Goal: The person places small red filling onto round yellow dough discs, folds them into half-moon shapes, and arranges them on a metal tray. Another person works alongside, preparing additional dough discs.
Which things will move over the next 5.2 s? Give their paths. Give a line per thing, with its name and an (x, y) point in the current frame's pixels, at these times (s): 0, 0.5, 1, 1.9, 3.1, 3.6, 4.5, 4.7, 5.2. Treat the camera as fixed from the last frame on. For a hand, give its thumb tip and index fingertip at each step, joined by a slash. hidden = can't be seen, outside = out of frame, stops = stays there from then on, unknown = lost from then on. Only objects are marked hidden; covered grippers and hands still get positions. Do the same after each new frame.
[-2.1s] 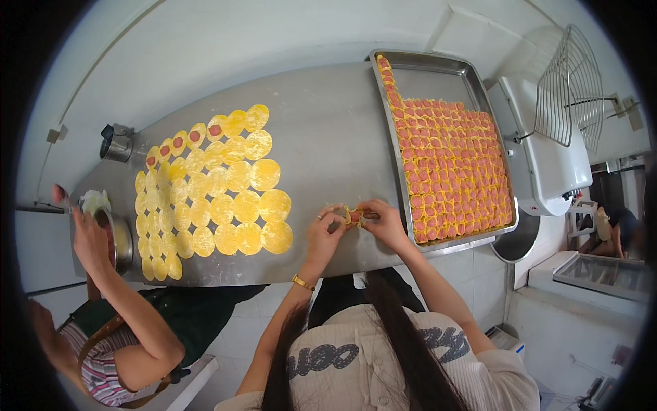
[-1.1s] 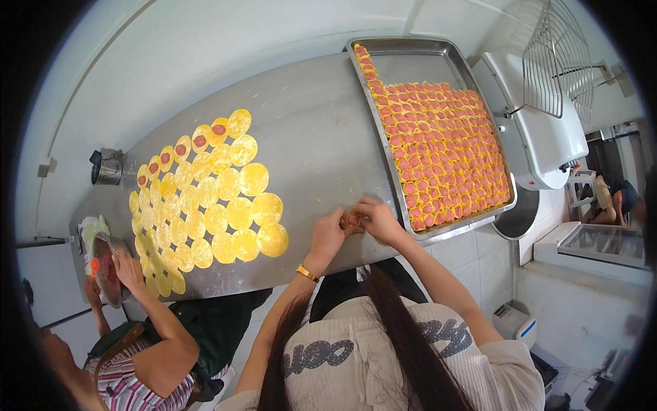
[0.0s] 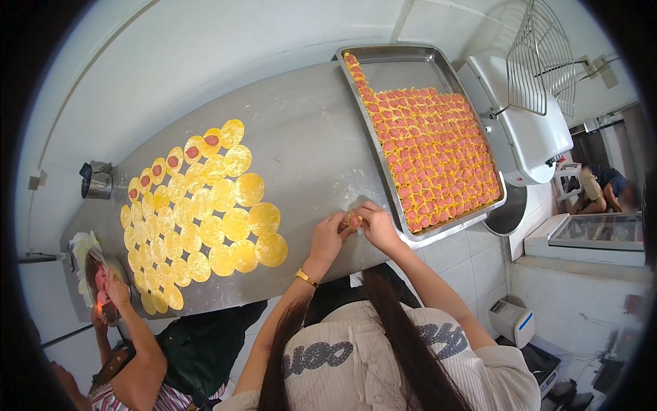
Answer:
yellow dough wrapper with red filling: (354, 221) (355, 219) (352, 222) (409, 112) (426, 95) (431, 89) (426, 89) hidden hidden
left hand: (352, 229)/(346, 219) (353, 226)/(346, 215) (351, 230)/(344, 221) (330, 260)/(324, 255) (354, 282)/(350, 279) (353, 283)/(348, 280) (347, 289)/(340, 287) (317, 275)/(310, 274) (147, 210)/(147, 212)
right hand: (362, 223)/(352, 208) (364, 222)/(357, 208) (361, 225)/(348, 208) (410, 120)/(407, 106) (434, 95)/(424, 96) (432, 90)/(426, 87) (429, 90)/(422, 91) (433, 82)/(422, 75) (401, 122)/(395, 118)

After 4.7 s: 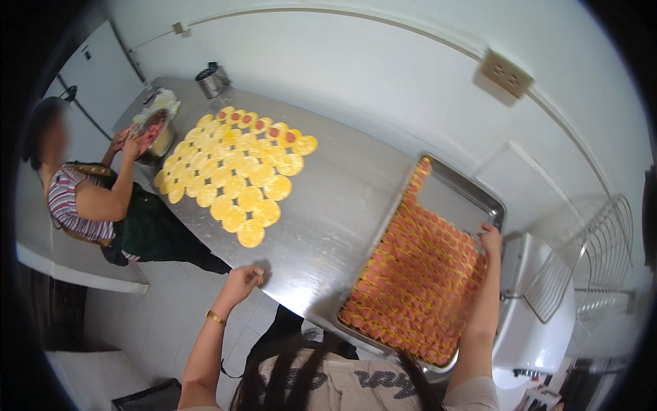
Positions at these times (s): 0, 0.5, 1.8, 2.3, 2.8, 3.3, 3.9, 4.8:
yellow dough wrapper with red filling: (224, 115) (224, 115) (273, 178) (309, 270) (302, 267) (310, 261) (309, 281) (310, 280)
left hand: (260, 278)/(257, 273) (220, 133)/(219, 134) (264, 162)/(275, 165) (302, 253)/(302, 257) (297, 263)/(302, 258) (299, 264)/(299, 258) (302, 284)/(302, 278) (308, 286)/(310, 274)
right hand: (483, 236)/(480, 224) (415, 239)/(414, 233) (300, 210)/(297, 206) (324, 268)/(325, 266) (310, 271)/(312, 264) (312, 269)/(319, 261) (316, 289)/(318, 276) (316, 286)/(317, 275)

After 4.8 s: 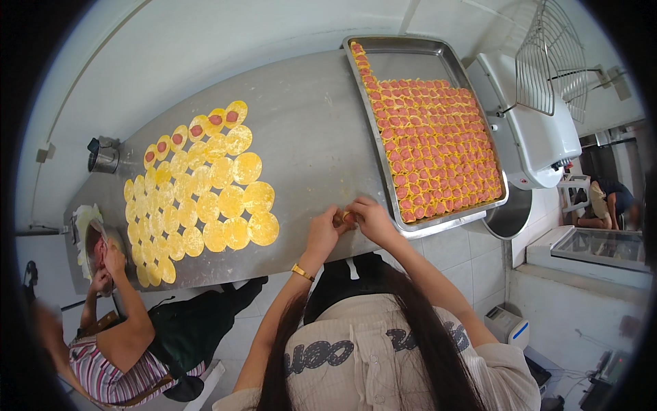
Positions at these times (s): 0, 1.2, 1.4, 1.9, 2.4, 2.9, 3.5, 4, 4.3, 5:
yellow dough wrapper with red filling: (347, 218) (353, 216) (352, 217) (344, 217) (454, 81) (439, 85) stops
left hand: (350, 224)/(341, 213) (350, 224)/(344, 214) (352, 223)/(345, 215) (341, 227)/(335, 219) (316, 258)/(311, 256) (328, 280)/(324, 279) (339, 279)/(335, 277) (336, 283)/(331, 281) (334, 281)/(330, 279) (328, 286)/(326, 283)
right hand: (356, 218)/(349, 208) (360, 215)/(355, 207) (358, 217)/(353, 206) (355, 221)/(346, 211) (455, 86)/(451, 78) (444, 90)/(436, 87) (444, 85)/(439, 86) (443, 85)/(435, 83) (445, 84)/(436, 84) (439, 85)/(430, 82)

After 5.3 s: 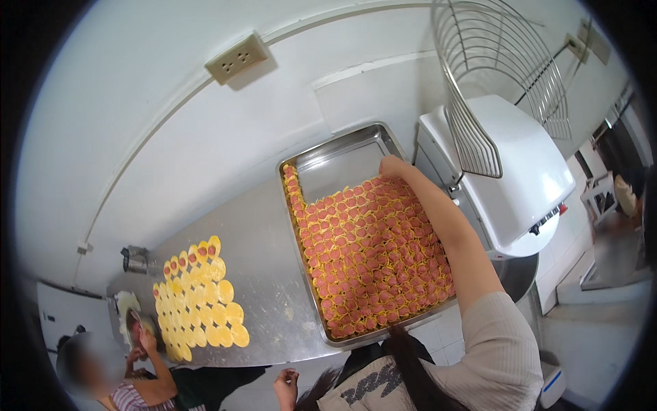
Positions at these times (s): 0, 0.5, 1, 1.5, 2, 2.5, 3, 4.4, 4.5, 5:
yellow dough wrapper with red filling: (167, 270) (167, 270) (167, 270) (167, 270) (166, 265) (279, 309) (287, 308) (289, 318) (292, 319) (295, 319)
left hand: (296, 375)/(292, 372) (279, 368)/(276, 366) (185, 291)/(184, 291) (180, 276)/(180, 281) (162, 268)/(166, 263) (269, 299)/(280, 298) (284, 310)/(287, 301) (293, 322)/(287, 314) (295, 324)/(289, 316) (299, 324)/(292, 315)
right hand: (385, 178)/(384, 175) (385, 172)/(386, 171) (372, 187)/(367, 181) (328, 274)/(324, 267) (297, 300)/(291, 291) (289, 303)/(290, 301) (295, 310)/(295, 302) (302, 315)/(294, 309) (306, 316)/(298, 310) (307, 319)/(298, 311)

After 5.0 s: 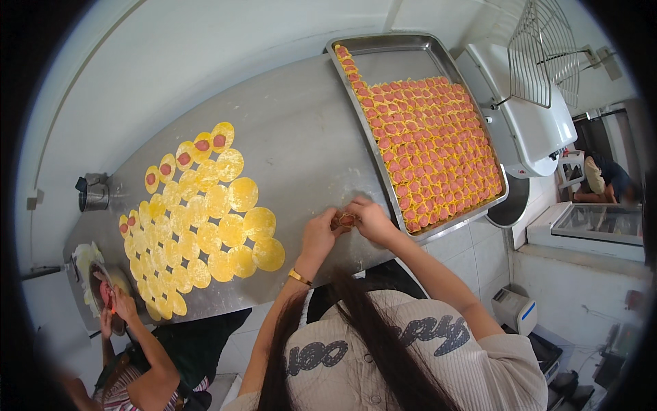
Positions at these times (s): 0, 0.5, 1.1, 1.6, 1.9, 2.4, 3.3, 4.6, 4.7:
yellow dough wrapper with red filling: (346, 220) (349, 217) (348, 212) (352, 218) (354, 212) (356, 209) (435, 79) (440, 81) (441, 81)
yellow dough wrapper with red filling: (152, 179) (152, 179) (152, 179) (152, 179) (152, 179) (155, 178) (275, 240) (346, 227) (348, 224)
left hand: (348, 228)/(338, 217) (347, 226)/(341, 215) (348, 220)/(341, 210) (326, 214)/(318, 208) (179, 190)/(174, 188) (149, 185)/(152, 184) (257, 252)/(257, 239) (326, 240)/(327, 230) (328, 238)/(328, 228)
right hand: (358, 219)/(347, 210) (360, 219)/(347, 206) (357, 214)/(349, 204) (355, 217)/(344, 204) (359, 218)/(346, 204) (359, 215)/(353, 199) (439, 79)/(433, 76) (442, 82)/(435, 82) (442, 83)/(437, 83)

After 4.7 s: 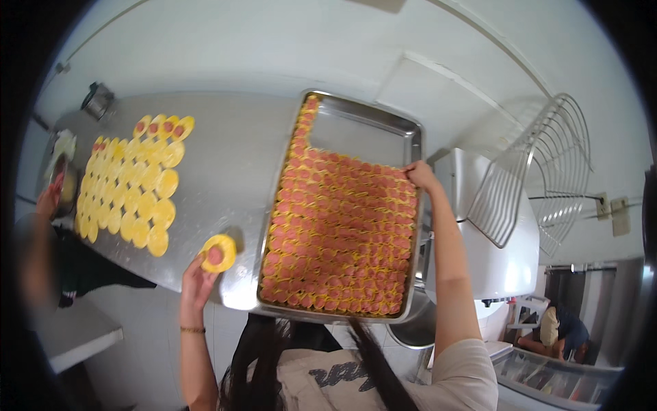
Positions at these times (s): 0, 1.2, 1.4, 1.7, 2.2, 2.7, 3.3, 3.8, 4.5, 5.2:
yellow dough wrapper with red filling: (218, 254) (222, 251) (219, 254) (210, 252) (220, 263) (227, 269) stops
left hand: (200, 255)/(209, 248) (222, 255)/(225, 244) (220, 254)/(221, 247) (215, 254)/(212, 251) (225, 266)/(221, 262) (236, 273)/(229, 264) (237, 274)/(229, 263) (239, 274)/(235, 263) stops
right hand: (408, 174)/(403, 172) (239, 253)/(239, 243) (234, 253)/(235, 247) (226, 255)/(228, 246) (237, 267)/(235, 251) (246, 267)/(244, 259) (246, 269)/(242, 261) (242, 269)/(239, 263) (247, 266)/(240, 254) (246, 268)/(240, 254)

